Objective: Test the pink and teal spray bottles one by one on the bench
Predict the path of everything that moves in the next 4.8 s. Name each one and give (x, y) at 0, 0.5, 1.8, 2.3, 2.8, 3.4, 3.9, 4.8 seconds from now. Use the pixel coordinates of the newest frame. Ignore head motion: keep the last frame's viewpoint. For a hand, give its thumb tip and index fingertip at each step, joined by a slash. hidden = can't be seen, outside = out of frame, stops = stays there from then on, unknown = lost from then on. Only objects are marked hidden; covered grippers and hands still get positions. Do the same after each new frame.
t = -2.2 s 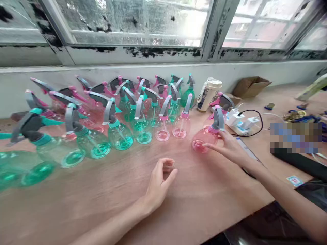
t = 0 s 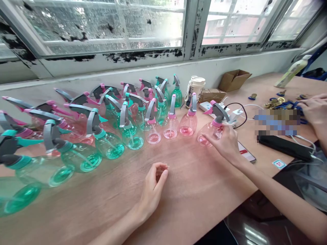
pink spray bottle: (211, 130) (164, 176) (130, 184) (129, 175) (125, 170) (133, 168) (128, 173) (127, 167)
left hand: (166, 170)/(167, 170) (176, 179)/(161, 146) (146, 166)/(152, 154) (147, 162)/(150, 165) (148, 162)/(151, 151) (148, 161)/(152, 150) (148, 160)/(152, 156) (147, 160)/(149, 149)
right hand: (203, 136)/(216, 125) (165, 185)/(167, 165) (159, 161)/(154, 156) (159, 164)/(154, 155) stops

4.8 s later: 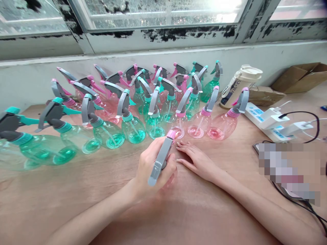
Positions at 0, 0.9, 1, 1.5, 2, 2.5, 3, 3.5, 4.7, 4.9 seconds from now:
left hand: (173, 156)/(177, 144) (176, 155)/(178, 149) (177, 155)/(176, 154) (175, 156)/(172, 138) (174, 156)/(177, 141) (175, 155)/(177, 144) (176, 156)/(178, 147) stops
right hand: (179, 160)/(175, 149) (179, 160)/(175, 150) (179, 160)/(175, 150) (179, 160)/(176, 150) (180, 160)/(176, 151) (180, 160)/(176, 151) (180, 160)/(176, 151) (179, 160)/(176, 151) (179, 160)/(176, 151) (179, 168)/(176, 151)

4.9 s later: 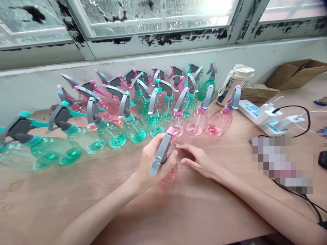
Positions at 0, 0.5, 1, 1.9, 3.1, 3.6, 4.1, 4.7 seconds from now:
pink spray bottle: (167, 165) (183, 166) (251, 144) (243, 115) hidden hidden hidden (242, 116)
teal spray bottle: (15, 157) (15, 157) (15, 157) (15, 157) (15, 157) (9, 169) (56, 221) (169, 166)
left hand: (174, 151)/(175, 142) (188, 172)/(181, 144) (184, 169)/(184, 155) (182, 168)/(184, 155) outside (20, 167)/outside (65, 226)/(50, 214) (177, 179)/(165, 156)
right hand: (179, 163)/(175, 148) (177, 183)/(181, 158) (240, 154)/(249, 141) (234, 120)/(243, 110) outside/(59, 222) outside/(63, 220) (114, 219)/(105, 205) (194, 166)/(187, 154)

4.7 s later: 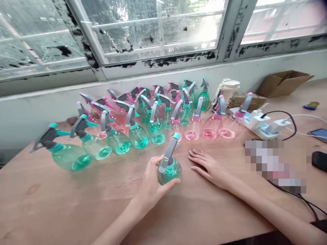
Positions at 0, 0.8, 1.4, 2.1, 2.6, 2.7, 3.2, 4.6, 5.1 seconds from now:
teal spray bottle: (169, 167) (173, 164) (172, 161) (171, 160) stops
left hand: (176, 178)/(165, 158) (186, 158)/(181, 136) (177, 151)/(182, 141) (179, 147)/(181, 143) (176, 148)/(181, 140) (176, 148)/(181, 140) (177, 147)/(180, 142) (176, 148)/(179, 140) (176, 147)/(179, 145)
right hand: (193, 169)/(186, 158) (175, 189)/(171, 158) (183, 168)/(176, 154) (184, 157)/(178, 154) stops

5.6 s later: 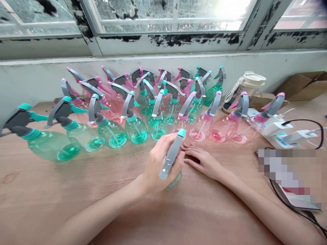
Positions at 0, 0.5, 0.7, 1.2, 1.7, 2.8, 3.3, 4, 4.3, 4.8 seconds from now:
teal spray bottle: (173, 169) (173, 168) (173, 169) (172, 170) (173, 169) (172, 170) (172, 168) (79, 188) outside (17, 167)
left hand: (181, 153)/(186, 139) (181, 153)/(185, 141) (182, 153)/(185, 142) (182, 152)/(185, 154) (181, 153)/(187, 143) (183, 155)/(186, 157) (186, 159)/(183, 138) (77, 187)/(77, 174) outside outside
right hand: (186, 161)/(181, 155) (186, 161)/(180, 154) (186, 161)/(180, 154) (185, 161)/(180, 154) (186, 161)/(180, 154) (185, 161)/(180, 154) (185, 161)/(179, 154) (186, 165)/(181, 158) (168, 185)/(161, 177) (119, 207)/(109, 202)

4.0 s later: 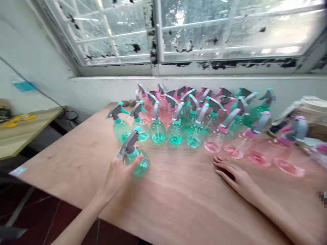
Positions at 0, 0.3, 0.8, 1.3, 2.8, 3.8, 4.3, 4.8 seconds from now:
teal spray bottle: (135, 159) (95, 151) (101, 135) (107, 128) stops
teal spray bottle: (121, 127) (121, 127) (121, 127) (121, 127) (203, 161) (209, 163) (210, 167) (208, 167)
left hand: (142, 154)/(138, 148) (96, 144)/(93, 142) (98, 129)/(97, 129) (89, 127)/(86, 124) (211, 165)/(205, 152) (227, 153)/(226, 137) (228, 161)/(232, 148) (221, 160)/(232, 152)
right hand: (219, 174)/(213, 166) (198, 185)/(191, 175) (156, 185)/(149, 178) (154, 185)/(147, 177) (216, 174)/(208, 164) (210, 190)/(211, 160) (202, 191)/(202, 161) (206, 193)/(202, 164)

